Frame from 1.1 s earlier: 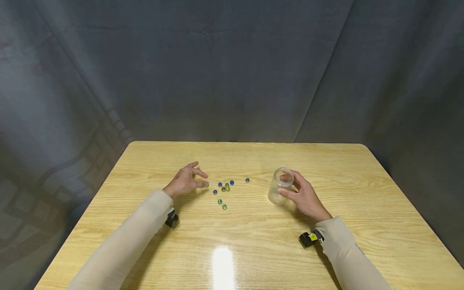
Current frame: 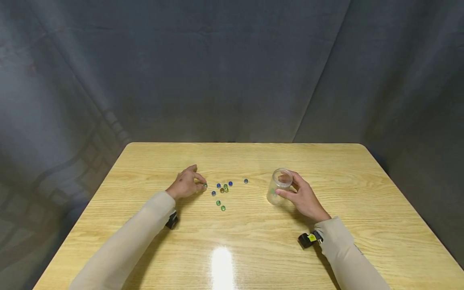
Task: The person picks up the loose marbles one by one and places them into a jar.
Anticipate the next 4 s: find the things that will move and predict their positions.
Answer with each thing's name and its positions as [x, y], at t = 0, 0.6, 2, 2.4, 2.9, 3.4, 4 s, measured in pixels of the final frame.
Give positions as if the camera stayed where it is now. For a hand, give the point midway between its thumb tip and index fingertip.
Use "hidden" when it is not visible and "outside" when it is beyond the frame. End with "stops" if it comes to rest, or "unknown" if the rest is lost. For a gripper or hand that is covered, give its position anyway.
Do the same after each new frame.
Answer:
clear green glass marble: [205, 185] [208, 185] [213, 179] [220, 174] [229, 171] [242, 169] [256, 164]
left hand: [207, 190] [210, 188] [215, 181] [222, 177] [231, 173] [245, 172] [259, 166]

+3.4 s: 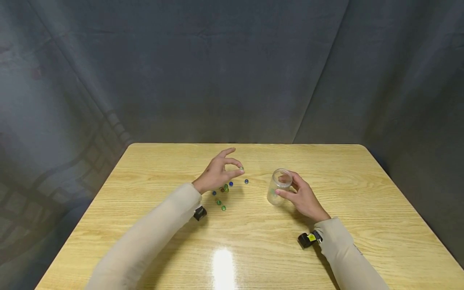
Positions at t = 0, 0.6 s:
clear green glass marble: [242, 169] [256, 164]
left hand: [245, 173] [259, 166]

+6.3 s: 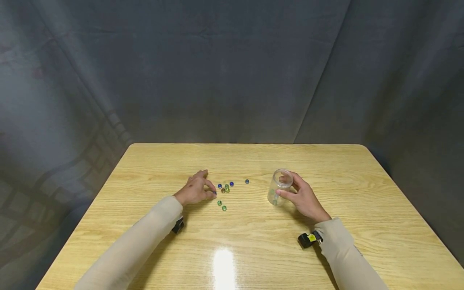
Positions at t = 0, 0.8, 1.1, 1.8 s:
blue glass marble: [215, 193] [225, 178] [233, 174] [247, 171]
left hand: [217, 198] [227, 183] [235, 178] [251, 175]

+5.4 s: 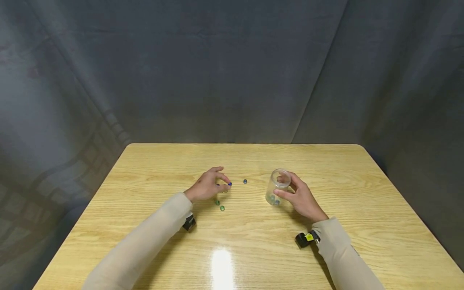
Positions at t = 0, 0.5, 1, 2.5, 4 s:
yellow-green glass marble: hidden [226, 190] [226, 189] [236, 182] [274, 170]
left hand: [232, 189] [229, 192] [230, 195] [238, 186] [277, 174]

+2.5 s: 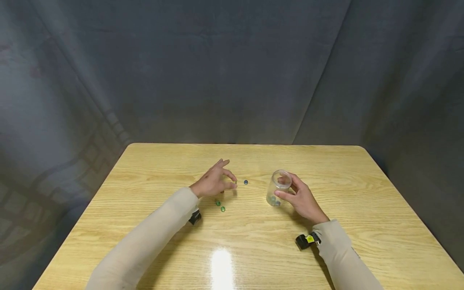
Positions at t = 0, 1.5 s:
yellow-green glass marble: [236, 183] [274, 171]
left hand: [238, 187] [277, 175]

